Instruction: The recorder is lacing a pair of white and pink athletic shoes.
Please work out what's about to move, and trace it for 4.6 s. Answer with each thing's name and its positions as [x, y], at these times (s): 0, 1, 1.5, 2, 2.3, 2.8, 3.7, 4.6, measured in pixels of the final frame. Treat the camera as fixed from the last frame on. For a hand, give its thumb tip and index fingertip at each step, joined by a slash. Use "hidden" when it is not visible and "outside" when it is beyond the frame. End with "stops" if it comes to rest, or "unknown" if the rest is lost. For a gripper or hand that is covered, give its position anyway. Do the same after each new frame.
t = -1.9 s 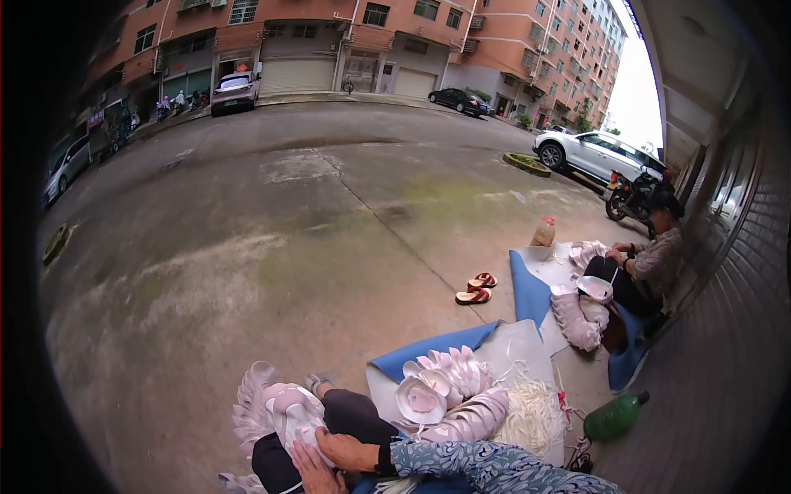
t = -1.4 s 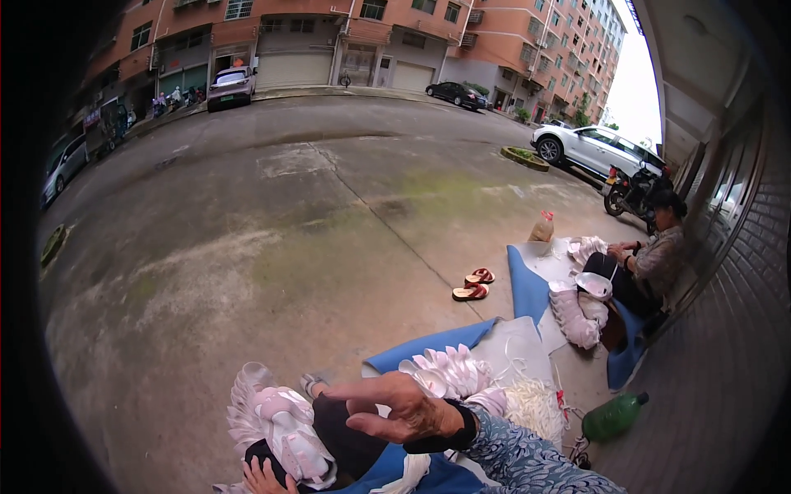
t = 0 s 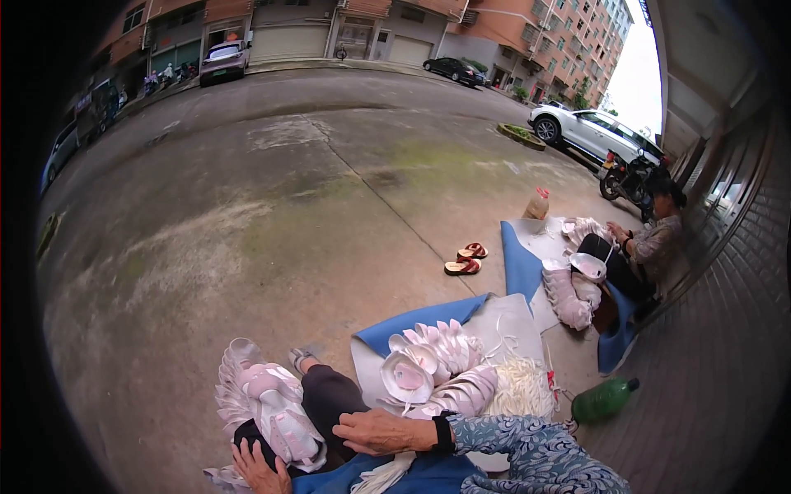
white shoelace: hidden hidden [355, 462] [322, 422] [295, 440] [315, 431] [308, 448] [303, 455]
left hand: [277, 458]/[255, 441] [307, 478]/[306, 477] [357, 484]/[361, 486] [257, 477]/[269, 487] [189, 466]/[205, 476] [166, 491]/outside [278, 488]/[275, 490] outside
right hand: [349, 444]/[340, 433] [384, 473]/[382, 466] [372, 453]/[366, 446] [385, 370]/[381, 376] [394, 414]/[390, 405] [499, 258]/[488, 262] [362, 405]/[357, 408] [358, 429]/[352, 436]

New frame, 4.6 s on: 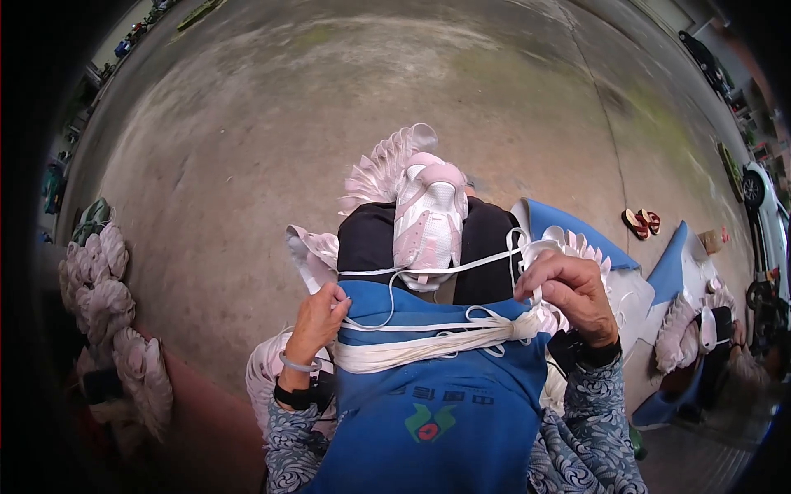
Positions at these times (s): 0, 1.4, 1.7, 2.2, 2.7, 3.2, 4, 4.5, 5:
white shoelace: [430, 270] [440, 271] [450, 303] [463, 303] [446, 268] [439, 260] [464, 272] stops
left hand: [347, 301]/[340, 300] [412, 260]/[422, 258] [408, 263]/[414, 256] [397, 254]/[407, 254] [438, 257]/[451, 256] [450, 277]/[453, 283] [422, 230]/[413, 225] [427, 224]/[424, 218] [429, 222]/[428, 215]
right hand: [539, 286]/[526, 289] [471, 296]/[463, 289] [536, 256]/[539, 265] [527, 254]/[526, 244] [462, 286]/[453, 265] [448, 252]/[445, 247] [453, 223]/[457, 224] stops

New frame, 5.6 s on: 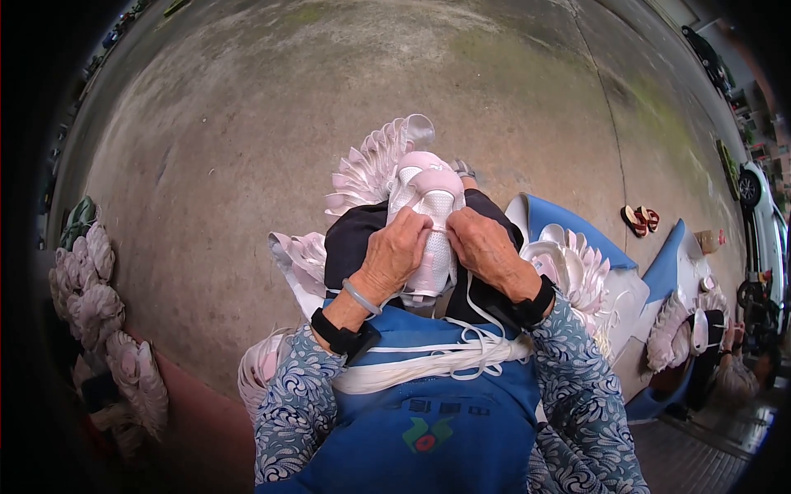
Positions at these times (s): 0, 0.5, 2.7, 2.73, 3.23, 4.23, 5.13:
white shoelace: [468, 291] [471, 291] [394, 279] [394, 279] [388, 302] [435, 282] [298, 282]
left hand: [424, 233]/[425, 225] [424, 232]/[425, 225] [390, 244]/[387, 242] [393, 244]/[389, 241] [377, 244]/[373, 220] [423, 286]/[430, 289] [91, 395]/[87, 388]

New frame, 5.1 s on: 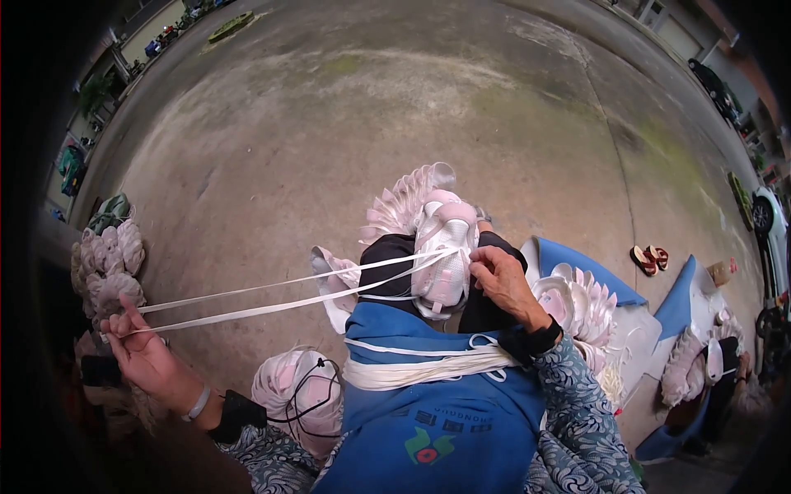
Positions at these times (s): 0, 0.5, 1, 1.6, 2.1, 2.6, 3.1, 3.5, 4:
white shoelace: [334, 284] [386, 278] [388, 277] [400, 268] [421, 263] [444, 250] [456, 249] [458, 248] [446, 248]
left hand: [110, 332]/[110, 323] [448, 299]/[450, 304] [450, 307]/[453, 301] [170, 292]/[178, 277] [380, 258]/[391, 247] [414, 254]/[409, 253] [418, 244]/[412, 246] [417, 239]/[414, 237] [423, 256]/[418, 257]
right hand: [472, 267]/[471, 262] [460, 292]/[456, 271] [458, 294]/[454, 286] [708, 267]/[706, 258] [475, 273]/[485, 269] [474, 261]/[477, 261] [507, 238]/[507, 240] [515, 239]/[511, 233] [476, 258]/[478, 257]

